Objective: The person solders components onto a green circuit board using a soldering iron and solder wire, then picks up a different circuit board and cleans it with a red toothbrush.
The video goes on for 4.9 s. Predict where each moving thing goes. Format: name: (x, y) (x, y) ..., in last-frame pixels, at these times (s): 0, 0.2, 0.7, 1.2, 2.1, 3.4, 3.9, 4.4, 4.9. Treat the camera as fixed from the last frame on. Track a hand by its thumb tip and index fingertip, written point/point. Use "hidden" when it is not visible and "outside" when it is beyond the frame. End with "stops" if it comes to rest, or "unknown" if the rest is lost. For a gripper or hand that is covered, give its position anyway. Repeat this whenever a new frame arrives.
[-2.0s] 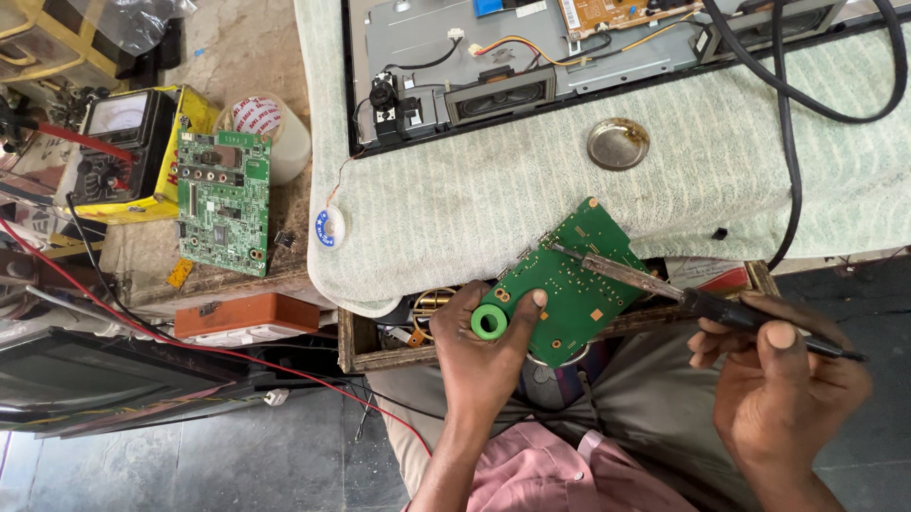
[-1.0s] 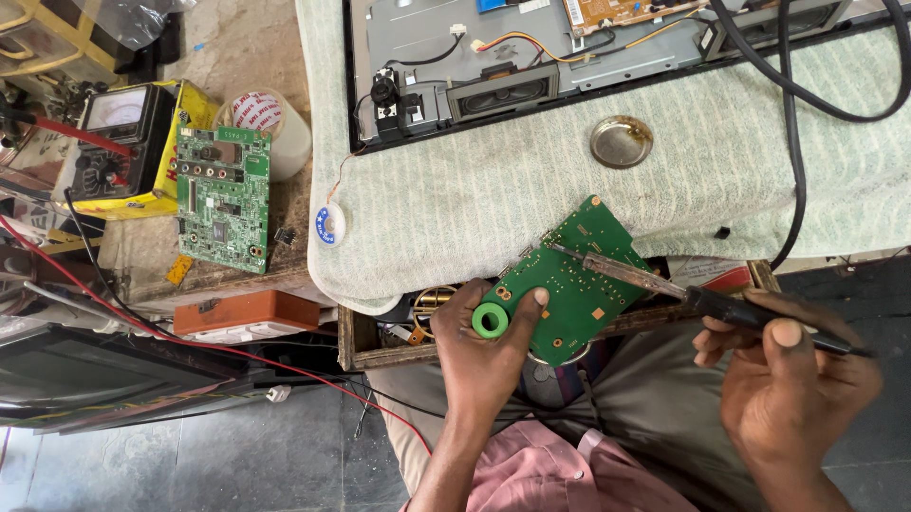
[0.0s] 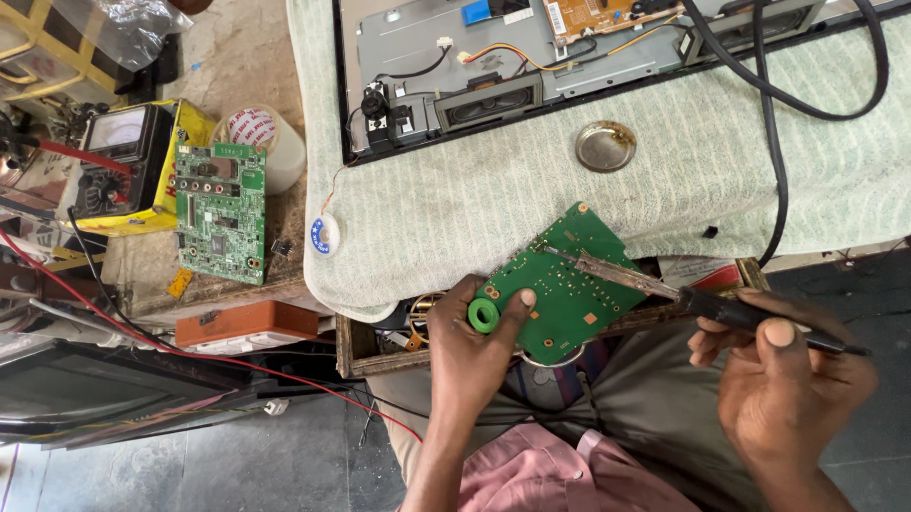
green circuit board: (559, 286) (560, 285) (560, 286) (561, 286) (559, 287) (534, 338) (591, 374) (547, 382) (567, 361)
green solder wire spool: (483, 314) (482, 314) (483, 318) (484, 319) (483, 320) (438, 350) hidden hidden hidden
left hand: (528, 294)/(513, 307) (526, 294)/(515, 304) (528, 295)/(514, 310) (528, 295)/(514, 310) (527, 295)/(516, 305) (490, 331)/(481, 318) (532, 403)/(526, 399) (563, 436)/(555, 465) (567, 442)/(585, 437)
right hand: (772, 323)/(747, 307) (772, 324)/(746, 306) (766, 325)/(740, 307) (763, 323)/(735, 308) (762, 324)/(736, 306) outside unknown

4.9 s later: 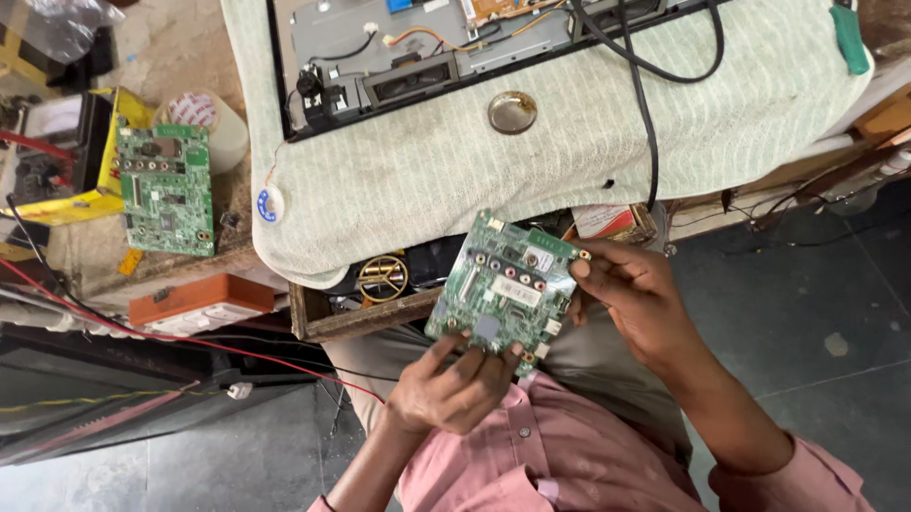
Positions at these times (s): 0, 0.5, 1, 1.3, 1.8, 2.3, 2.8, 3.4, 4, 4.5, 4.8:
green circuit board: (505, 294) (508, 282) (508, 280) (508, 283) (576, 267) (495, 324) (382, 372) (282, 342) (303, 322) (290, 327) (292, 326)
green solder wire spool: hidden hidden hidden hidden (349, 281) (386, 397) stops
wooden drawer: (473, 270) (473, 270) (473, 270) (473, 270) (473, 270) (473, 270) (488, 269) (499, 305) (524, 338) (535, 344) (521, 336)
black smartphone: (448, 260) (448, 260) (448, 260) (448, 260) (448, 260) (448, 260) (448, 260) (448, 260) (448, 260) (448, 260) (480, 347)
left hand: (506, 363)/(519, 353) (486, 357)/(494, 337) (488, 354)/(495, 338) (482, 353)/(491, 337) (344, 290)/(314, 259) (430, 372)/(414, 325) (378, 388)/(354, 354) (267, 377)/(264, 352) (285, 356)/(285, 337) (263, 352)/(263, 333) (263, 348)/(264, 328)
right hand: (582, 269)/(562, 246) (582, 267)/(564, 245) (582, 263)/(564, 242) (589, 271)/(576, 246) (652, 265)/(639, 254) (588, 308)/(572, 287) (540, 287)/(546, 259) (566, 340)/(566, 312) (591, 394)/(589, 365) (598, 387)/(596, 357) (515, 377)/(502, 331)

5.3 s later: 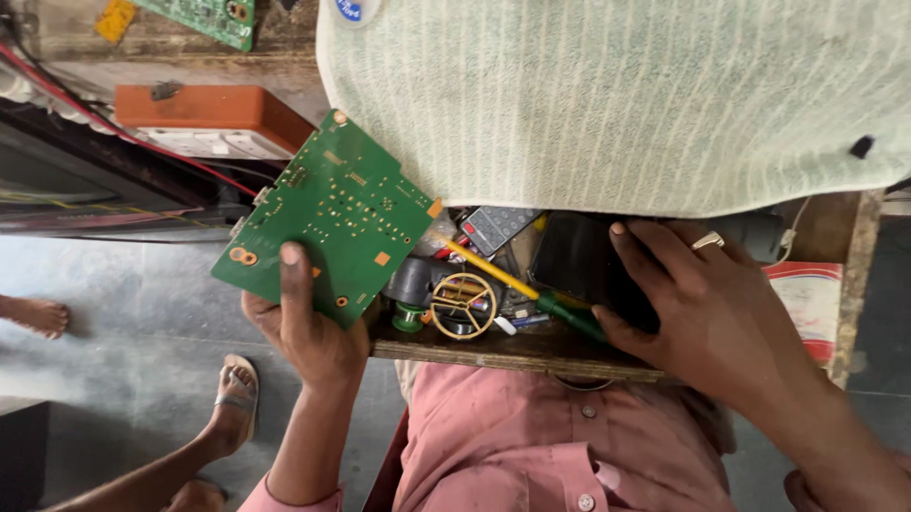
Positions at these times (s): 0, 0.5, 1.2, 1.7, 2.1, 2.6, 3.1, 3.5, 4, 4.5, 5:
green circuit board: (330, 220) (331, 222) (316, 222) (306, 227) (296, 237) (309, 244) (343, 252) (386, 257) (499, 197) (490, 130) (504, 185)
wooden drawer: (605, 292) (605, 292) (605, 292) (605, 292) (605, 292) (605, 292) (605, 292) (605, 292) (639, 202) (667, 173) (836, 149)
black smartphone: (598, 260) (726, 221) (762, 219) (762, 219) (762, 219) (762, 219) (762, 219) (762, 219) hidden hidden hidden
red toothbrush: hidden (445, 247) (445, 247) (456, 242) (494, 268) (605, 312) (745, 421) (828, 460) outside outside (908, 105)
left hand: (291, 248)/(290, 214) (288, 253)/(279, 219) (275, 255)/(251, 224) (263, 259)/(242, 226) (250, 270)/(228, 239) (263, 276)/(242, 241) (302, 284)/(272, 244) (339, 274)/(318, 229) (462, 183)/(451, 149) (449, 125)/(407, 82) (476, 203)/(415, 115)
right hand: (603, 311)/(624, 233) (693, 244)/(744, 183) (543, 238)/(543, 225) (509, 244)/(520, 229) (542, 268)/(558, 248) (668, 298)/(693, 337) (774, 419)/(743, 380) (796, 414)/(753, 383) (813, 208)/(793, 191) (879, 153)/(845, 130) (683, 278)/(662, 254)

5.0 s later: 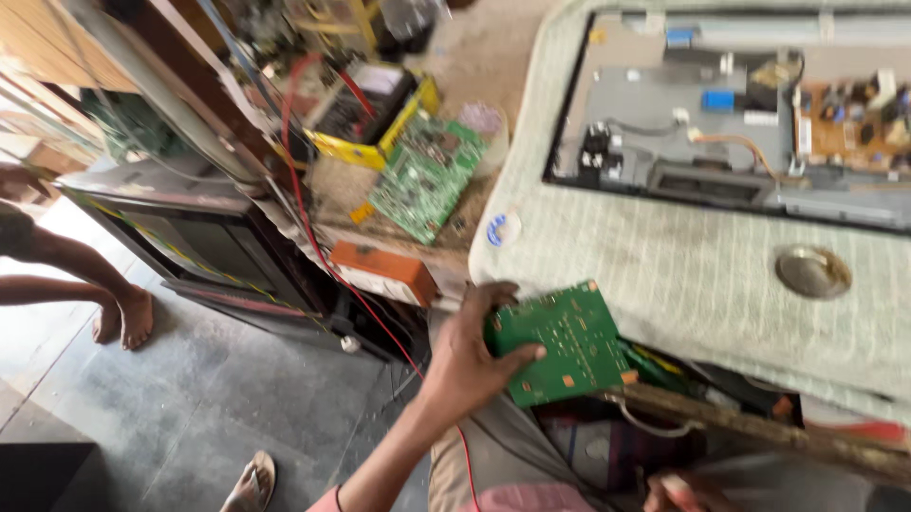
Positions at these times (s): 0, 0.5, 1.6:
green circuit board: (559, 344) (617, 325) (639, 311)
red toothbrush: (787, 359) (708, 362) (648, 282)
left hand: (539, 351)/(513, 289) (591, 374)/(560, 326) (563, 327)/(555, 322)
right hand: (710, 469)/(693, 442) (717, 395)/(705, 380) (701, 289)/(697, 284)

